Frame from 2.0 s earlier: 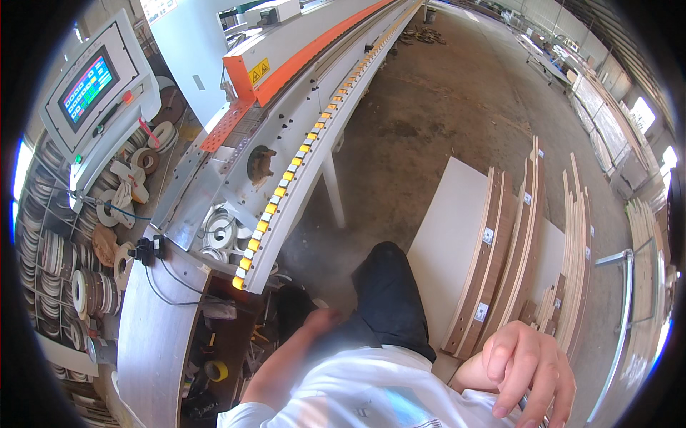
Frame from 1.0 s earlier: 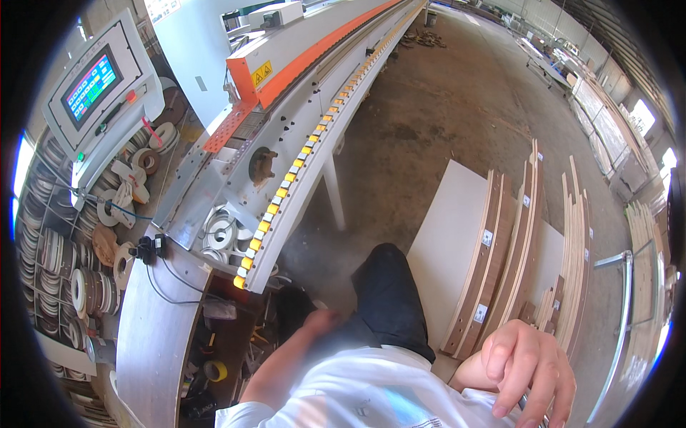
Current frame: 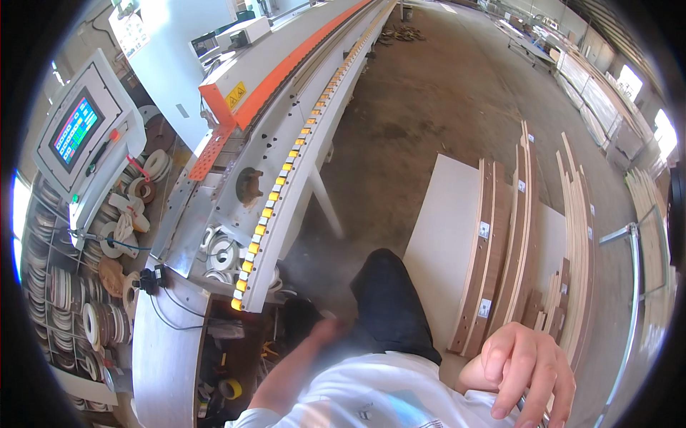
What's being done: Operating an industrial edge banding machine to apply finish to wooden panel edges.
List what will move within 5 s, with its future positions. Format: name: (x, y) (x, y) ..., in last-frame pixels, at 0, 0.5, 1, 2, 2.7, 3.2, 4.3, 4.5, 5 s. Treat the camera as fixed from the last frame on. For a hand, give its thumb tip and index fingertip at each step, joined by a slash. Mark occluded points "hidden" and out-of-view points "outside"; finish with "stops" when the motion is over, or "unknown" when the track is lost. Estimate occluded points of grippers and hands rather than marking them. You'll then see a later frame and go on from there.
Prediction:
left hand: (347, 326)/(344, 322) (346, 327)/(343, 323) (352, 311)/(351, 306) (375, 267)/(368, 263) (378, 261)/(376, 257) (401, 296)/(399, 294) (359, 287)/(358, 284) (350, 306)/(350, 303) (353, 307)/(355, 304)
right hand: (545, 420)/outside (532, 427)/outside (539, 415)/(551, 427) (546, 421)/outside outside (560, 421)/outside (587, 345)/(597, 348) (585, 329)/(598, 331) (562, 399)/(578, 403)

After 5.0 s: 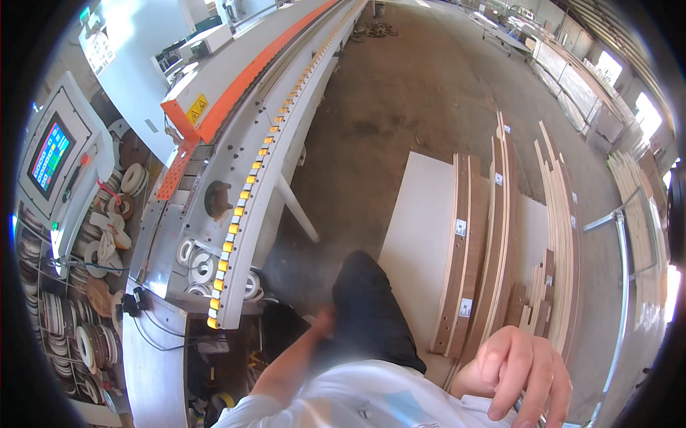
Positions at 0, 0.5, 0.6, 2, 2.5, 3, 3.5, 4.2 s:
right hand: (537, 427)/outside outside outside unknown

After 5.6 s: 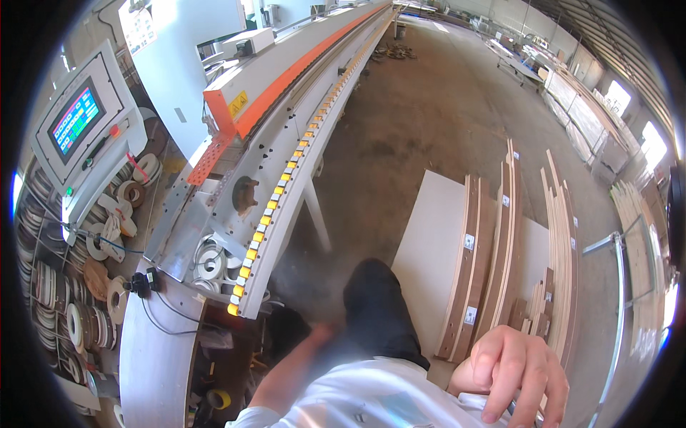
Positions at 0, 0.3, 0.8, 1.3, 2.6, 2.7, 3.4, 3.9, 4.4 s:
right hand: (539, 423)/outside (546, 417)/(556, 426) (541, 411)/(550, 421) (529, 412)/(525, 425) (528, 425)/outside (528, 424)/outside outside unknown

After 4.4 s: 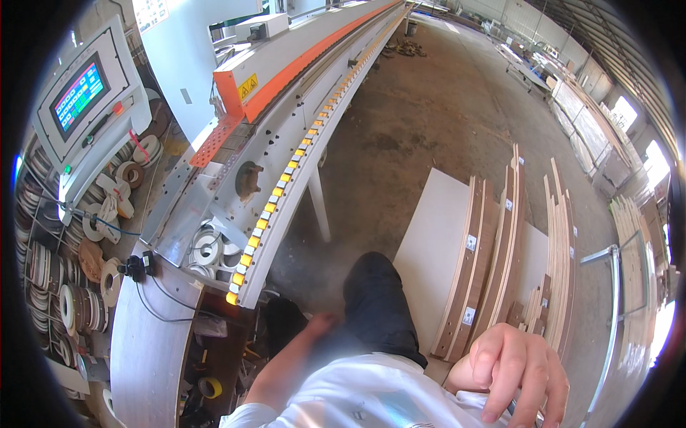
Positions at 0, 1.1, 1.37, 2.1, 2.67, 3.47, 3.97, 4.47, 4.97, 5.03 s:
left hand: (337, 316)/(338, 318) (338, 317)/(337, 317) (341, 312)/(342, 314) (348, 404)/(355, 378) outside/(508, 384) outside/(399, 427) outside outside outside (249, 427)/outside

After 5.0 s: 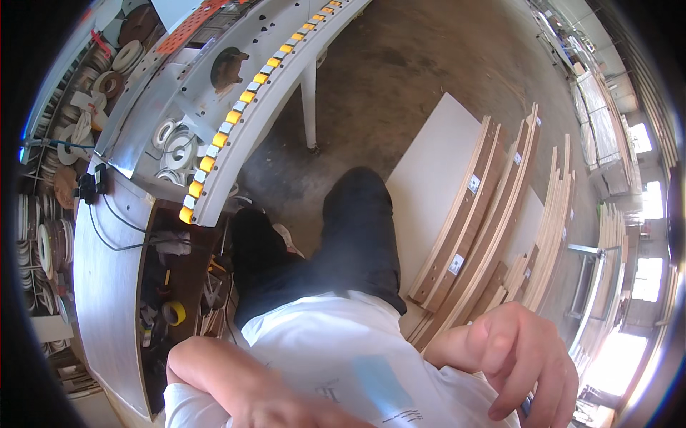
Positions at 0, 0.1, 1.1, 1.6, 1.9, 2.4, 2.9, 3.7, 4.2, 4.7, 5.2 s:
right hand: (554, 381)/(537, 404) (555, 380)/(537, 403) outside/(540, 423) outside/(538, 426) (525, 423)/outside (524, 425)/outside (524, 426)/outside outside outside (534, 427)/outside outside

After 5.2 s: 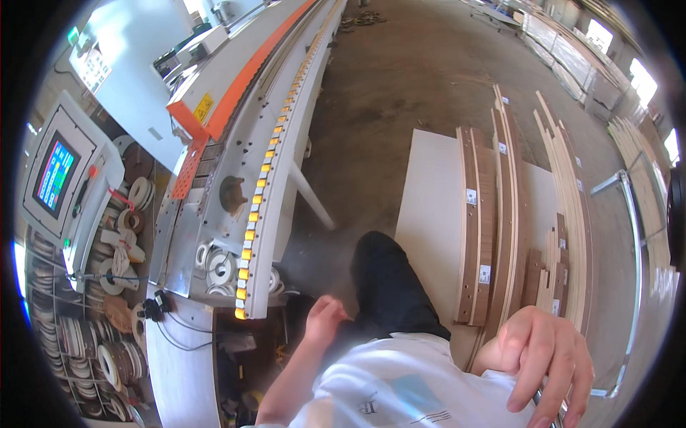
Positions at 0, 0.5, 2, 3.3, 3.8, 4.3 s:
left hand: (335, 300)/(333, 301) (332, 304)/(330, 304) (347, 318)/(347, 319) (347, 312)/(348, 311) stops
right hand: (563, 413)/(558, 421) (563, 425)/outside (577, 382)/(589, 392) unknown

